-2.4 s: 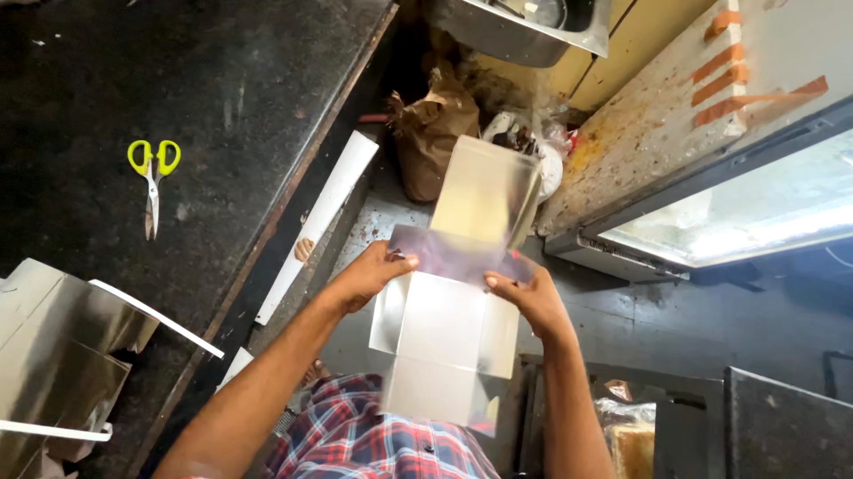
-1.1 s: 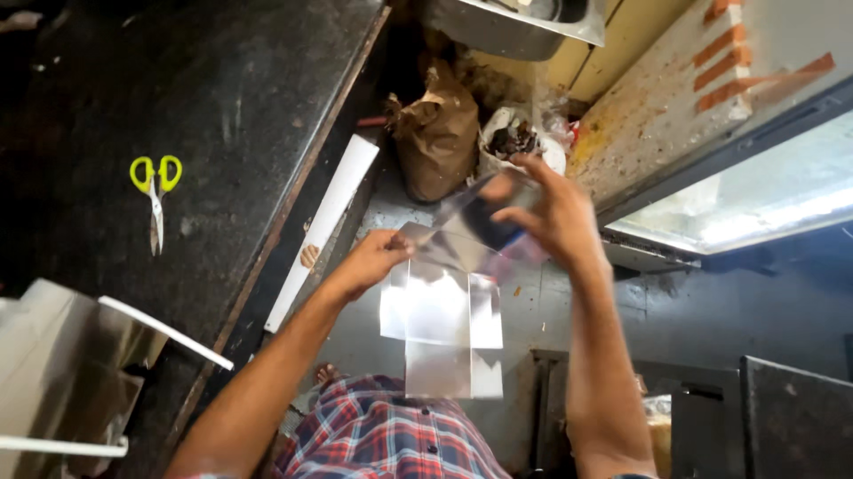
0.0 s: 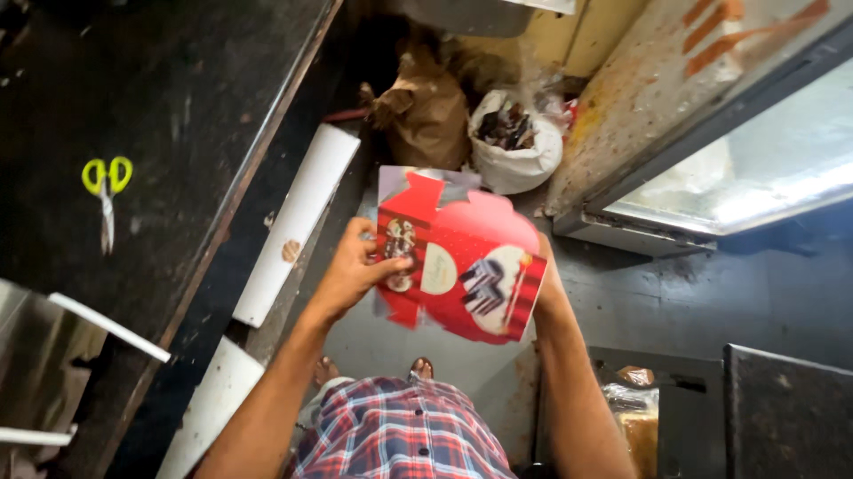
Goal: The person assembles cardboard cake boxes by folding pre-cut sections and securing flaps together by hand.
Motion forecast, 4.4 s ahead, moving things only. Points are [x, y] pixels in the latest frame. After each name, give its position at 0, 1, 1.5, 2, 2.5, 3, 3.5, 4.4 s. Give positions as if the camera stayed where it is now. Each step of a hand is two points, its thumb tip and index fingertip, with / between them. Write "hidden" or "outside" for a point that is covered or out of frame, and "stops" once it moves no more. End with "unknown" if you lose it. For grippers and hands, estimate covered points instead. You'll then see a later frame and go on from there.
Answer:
red cake box with silver lining: [457, 259] [433, 284] [411, 259] [381, 283] [228, 395] outside outside outside
red cake box with silver lining: [37, 373] [37, 373] [37, 373] [37, 373] [37, 373] [37, 373] [37, 373] outside
left hand: [401, 263]/[384, 237] [389, 294]/[389, 272] [368, 270]/[365, 239] [359, 311]/[341, 283] [188, 452]/[204, 415] outside outside outside
right hand: [492, 247]/[486, 239] [479, 226]/[481, 224] [443, 306]/[437, 289] [435, 276]/[428, 266] [300, 335]/[282, 322] outside outside outside

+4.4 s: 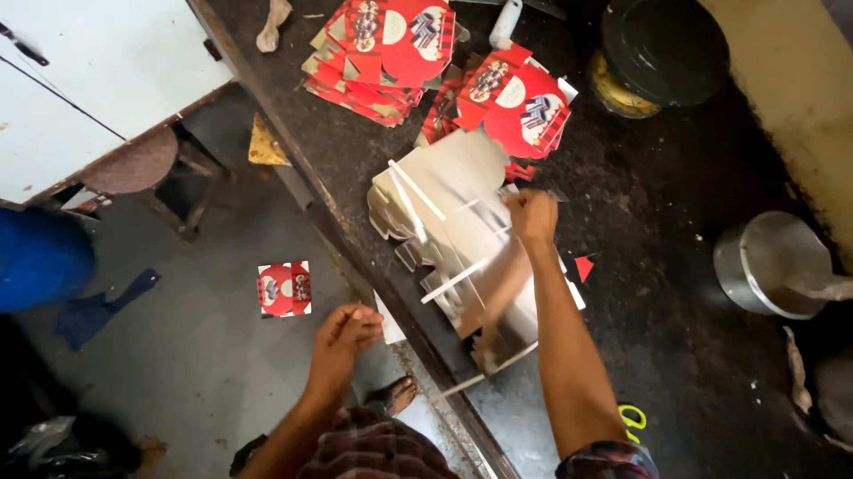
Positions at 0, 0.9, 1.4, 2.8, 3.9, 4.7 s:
red cake box with silver lining: [469, 246] [499, 305] [489, 331] [449, 365] [522, 332] [540, 365]
left hand: [359, 312]/[371, 313] [456, 185]/[498, 173] [495, 199]/[511, 188] [464, 220]/[500, 258] [453, 233]/[477, 248] [449, 239]/[472, 263]
right hand: [502, 200]/[514, 202] [583, 316]/[564, 325] [542, 312]/[537, 311] [517, 332]/[509, 352] [506, 372]/[505, 364] [491, 374]/[488, 378]

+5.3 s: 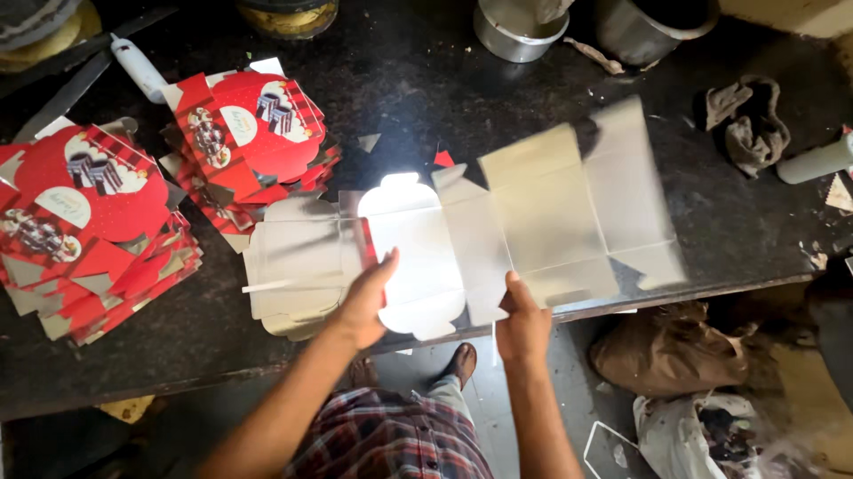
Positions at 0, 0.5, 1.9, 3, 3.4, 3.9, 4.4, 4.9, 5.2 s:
red cake box with silver lining: [513, 229] [463, 232] [421, 267] [406, 299] [443, 298] [528, 311] [617, 361] [682, 394] [735, 408]
left hand: [395, 252]/[420, 252] [339, 252]/[374, 239] [342, 269]/[408, 269] [340, 285]/[400, 298] [361, 254]/[417, 272] [537, 250]/[551, 265] [655, 285]/[649, 280] [752, 333]/[737, 329] [782, 341]/[757, 359]
right hand: [503, 285]/[506, 269] [514, 272]/[520, 258] [488, 304]/[487, 312] [541, 309]/[539, 292] [585, 297]/[585, 293] [645, 258]/[650, 249] [741, 325]/[738, 314] [799, 365]/[792, 361] outside

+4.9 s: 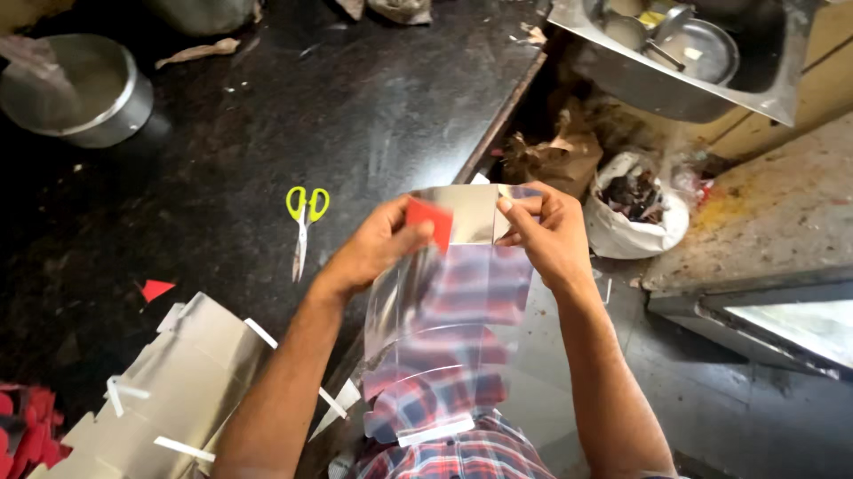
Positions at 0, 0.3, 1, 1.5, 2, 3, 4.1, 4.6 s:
red cake box with silver lining: [446, 309] [488, 280] [565, 308] [622, 328] [658, 352] [667, 309] [686, 295] [681, 290]
left hand: [433, 223]/[445, 213] [472, 195]/[480, 219] [568, 273]/[580, 272] [638, 228]/[643, 246] [653, 272]/[661, 298] [691, 252]/[693, 256] [673, 288]/[651, 296] [658, 267]/[660, 285]
right hand: [503, 199]/[505, 194] [557, 201]/[563, 196] [631, 312]/[630, 287] [683, 345]/[684, 337] [746, 357]/[745, 358] [711, 398]/[775, 396] [691, 367]/[697, 360] [637, 347]/[683, 343]

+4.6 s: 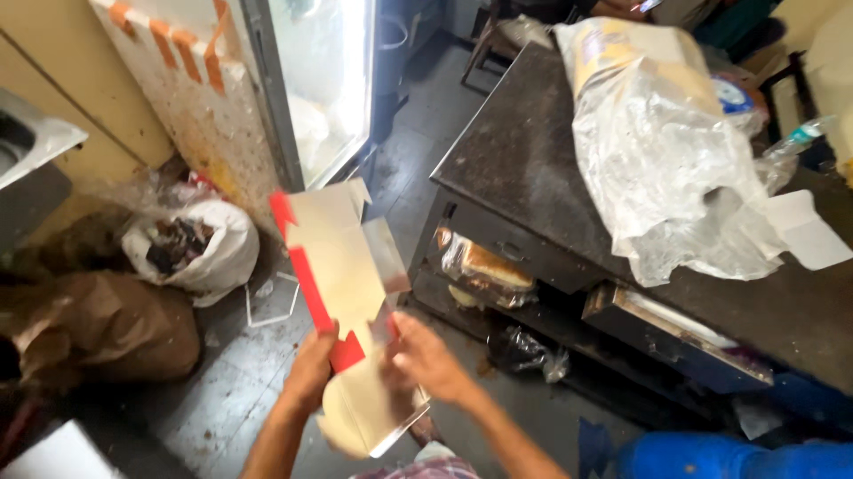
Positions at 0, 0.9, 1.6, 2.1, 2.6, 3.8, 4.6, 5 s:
red cake box with silver lining: [353, 313] [372, 301] [404, 309] [418, 324] [428, 342] [419, 341] [419, 330] [406, 352]
left hand: [330, 327]/[348, 323] [395, 355]/[394, 376] [420, 366]/[419, 352] [406, 377]/[371, 342] [390, 366]/[391, 349] [318, 294]/[328, 286] [381, 402]/[385, 380] outside/[350, 401]
right hand: [399, 359]/[398, 320] [440, 375]/[442, 347] [475, 362]/[460, 324] [479, 313]/[461, 298] [452, 293]/[444, 293] [493, 324]/[462, 294] [466, 332]/[451, 321] [437, 310]/[426, 292]

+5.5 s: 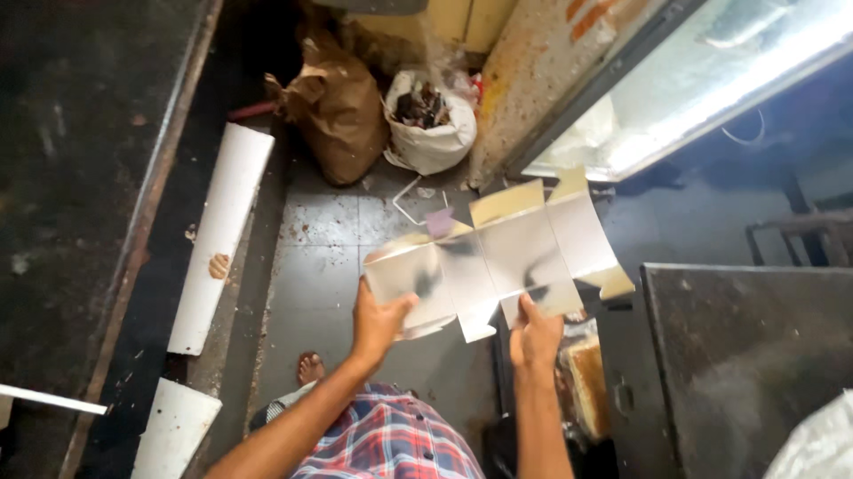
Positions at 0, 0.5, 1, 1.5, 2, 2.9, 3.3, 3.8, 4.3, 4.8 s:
red cake box with silver lining: [493, 262] [475, 274] [449, 277] [446, 270] [413, 321] [488, 300] [414, 310] [253, 388] outside outside
left hand: [413, 298]/[385, 269] [424, 317]/[378, 237] [439, 312]/[420, 250] [423, 278]/[419, 246] [367, 322]/[372, 282] [451, 288]/[446, 270] [370, 331]/[365, 306] [189, 469]/[184, 436] outside outside
right hand: [526, 297]/[544, 277] [514, 307]/[518, 303] [474, 335]/[462, 305] [434, 366]/[445, 309] [478, 302]/[474, 304] [531, 297]/[529, 288] [454, 308]/[448, 297] [320, 349]/[307, 339] [48, 431]/[18, 428] outside

